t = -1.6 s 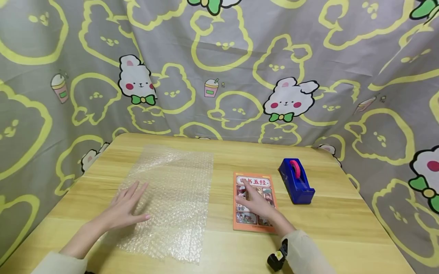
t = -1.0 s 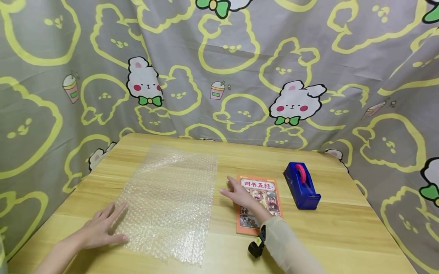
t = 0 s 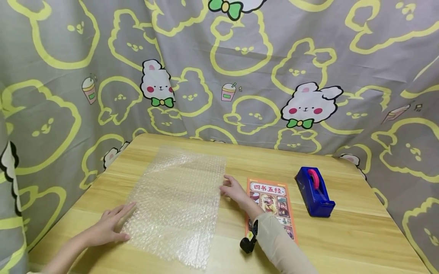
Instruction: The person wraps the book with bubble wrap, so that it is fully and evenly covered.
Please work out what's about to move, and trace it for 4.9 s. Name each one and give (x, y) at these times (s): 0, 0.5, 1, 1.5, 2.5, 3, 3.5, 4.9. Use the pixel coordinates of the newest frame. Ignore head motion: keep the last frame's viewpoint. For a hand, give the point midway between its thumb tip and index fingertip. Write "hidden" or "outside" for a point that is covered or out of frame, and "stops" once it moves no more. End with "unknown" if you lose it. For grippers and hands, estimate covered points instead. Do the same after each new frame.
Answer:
left hand: (132, 221) (134, 226) (135, 222) (137, 216) (139, 210) (138, 210) (137, 202) (208, 201)
right hand: (221, 182) (217, 191) (219, 194) (220, 197) (222, 202) (222, 204) (226, 200) (262, 208)

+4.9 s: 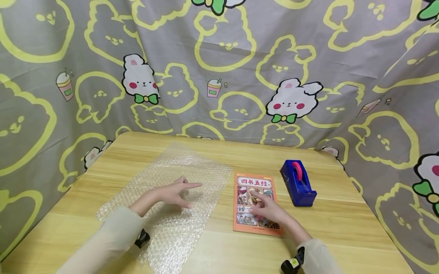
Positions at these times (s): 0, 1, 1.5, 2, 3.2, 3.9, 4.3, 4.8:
orange illustrated book: (256, 202) (256, 202) (257, 201) (257, 200) (260, 194) (248, 187) (236, 187) (217, 186)
left hand: (196, 197) (235, 203) (241, 205) (248, 204) (249, 187) (232, 179) (217, 180) (198, 184)
right hand: (249, 201) (268, 204) (272, 205) (270, 205) (273, 201) (265, 191) (253, 186) (235, 183)

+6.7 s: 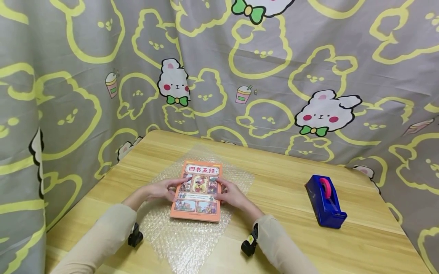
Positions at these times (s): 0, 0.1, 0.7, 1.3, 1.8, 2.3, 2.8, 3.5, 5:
clear bubble wrap sheet: (193, 201) (193, 201) (193, 201) (193, 201) (193, 201) (193, 201) (193, 201) (193, 201) (194, 188)
right hand: (215, 189) (214, 189) (211, 190) (211, 191) (210, 191) (210, 191) (207, 203) (209, 239) (194, 202)

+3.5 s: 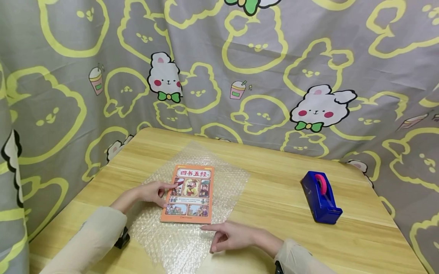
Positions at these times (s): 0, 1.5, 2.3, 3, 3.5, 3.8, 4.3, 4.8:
left hand: (171, 197) (172, 194) (170, 204) (172, 206) stops
right hand: (205, 242) (188, 204) (194, 189) (217, 165) (220, 157) (217, 155) (210, 147) (201, 158)

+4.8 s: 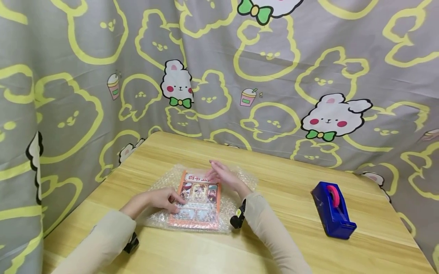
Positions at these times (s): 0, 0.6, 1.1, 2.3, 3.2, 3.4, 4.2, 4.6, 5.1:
left hand: (182, 210) (182, 211) (186, 203) (186, 206) (185, 206) (186, 206) (186, 206) (186, 205) (172, 197)
right hand: (210, 163) (208, 171) (229, 166) (252, 177) (213, 185) (209, 188) (202, 191) (202, 192) unknown

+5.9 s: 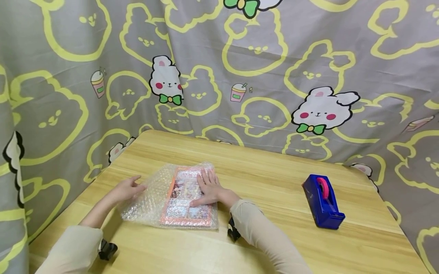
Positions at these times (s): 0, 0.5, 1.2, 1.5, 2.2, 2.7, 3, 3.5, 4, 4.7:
clear bubble wrap sheet: (177, 196) (181, 196) (188, 196) stops
left hand: (142, 183) (160, 179) (177, 192) (182, 194) (186, 194) (190, 199) stops

